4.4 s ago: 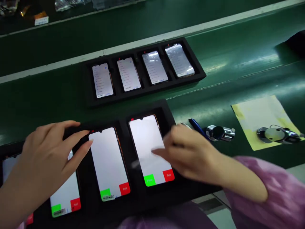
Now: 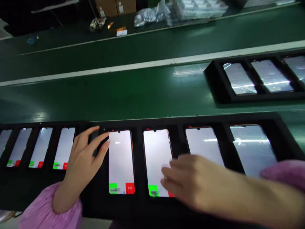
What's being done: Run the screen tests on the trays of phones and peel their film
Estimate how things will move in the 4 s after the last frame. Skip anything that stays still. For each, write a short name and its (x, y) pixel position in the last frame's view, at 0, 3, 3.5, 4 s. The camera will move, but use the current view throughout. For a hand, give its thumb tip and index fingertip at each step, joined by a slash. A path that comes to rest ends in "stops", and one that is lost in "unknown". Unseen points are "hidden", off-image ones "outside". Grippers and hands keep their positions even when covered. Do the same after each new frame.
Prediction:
clear screen film with label: (121, 163) (120, 122) (120, 131) (119, 130)
left hand: (106, 141)/(108, 132) (87, 146)/(95, 140) unknown
right hand: (169, 176)/(173, 185) (125, 113)/(127, 114) (125, 123)/(127, 123) (123, 127)/(124, 125)

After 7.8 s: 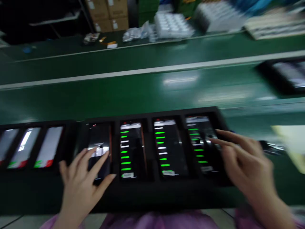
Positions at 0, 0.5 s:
left hand: (109, 171)/(108, 156) (94, 158)/(87, 144)
right hand: (224, 149)/(209, 141) (201, 145)/(190, 134)

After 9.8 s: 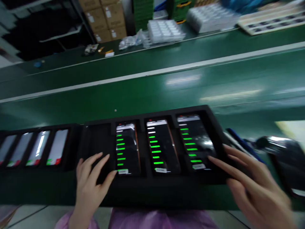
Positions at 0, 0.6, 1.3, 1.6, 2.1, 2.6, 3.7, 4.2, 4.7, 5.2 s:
left hand: (110, 167)/(108, 156) (119, 170)/(117, 156) (120, 177)/(123, 163) (120, 178)/(124, 163) (120, 175)/(124, 162) (121, 176)/(124, 164) (122, 168)/(111, 150) (124, 175)/(114, 152) (126, 179)/(115, 155) (125, 175)/(115, 155)
right hand: (223, 172)/(211, 156) (216, 173)/(205, 161) (215, 170)/(203, 162) (214, 168)/(203, 161) (215, 168)/(204, 162) (200, 157)/(192, 147) (172, 170)/(167, 161) (173, 170)/(167, 161) (173, 168)/(168, 161) (171, 167)/(168, 162)

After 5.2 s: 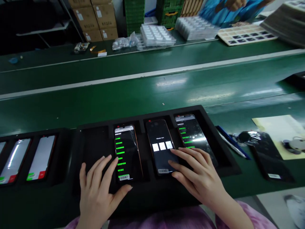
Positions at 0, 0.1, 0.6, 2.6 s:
left hand: (127, 180)/(116, 160) (127, 180)/(116, 160) (114, 187)/(113, 167) (122, 179)/(118, 164)
right hand: (175, 168)/(170, 163) (174, 166)/(168, 160) (229, 170)/(210, 156) unknown

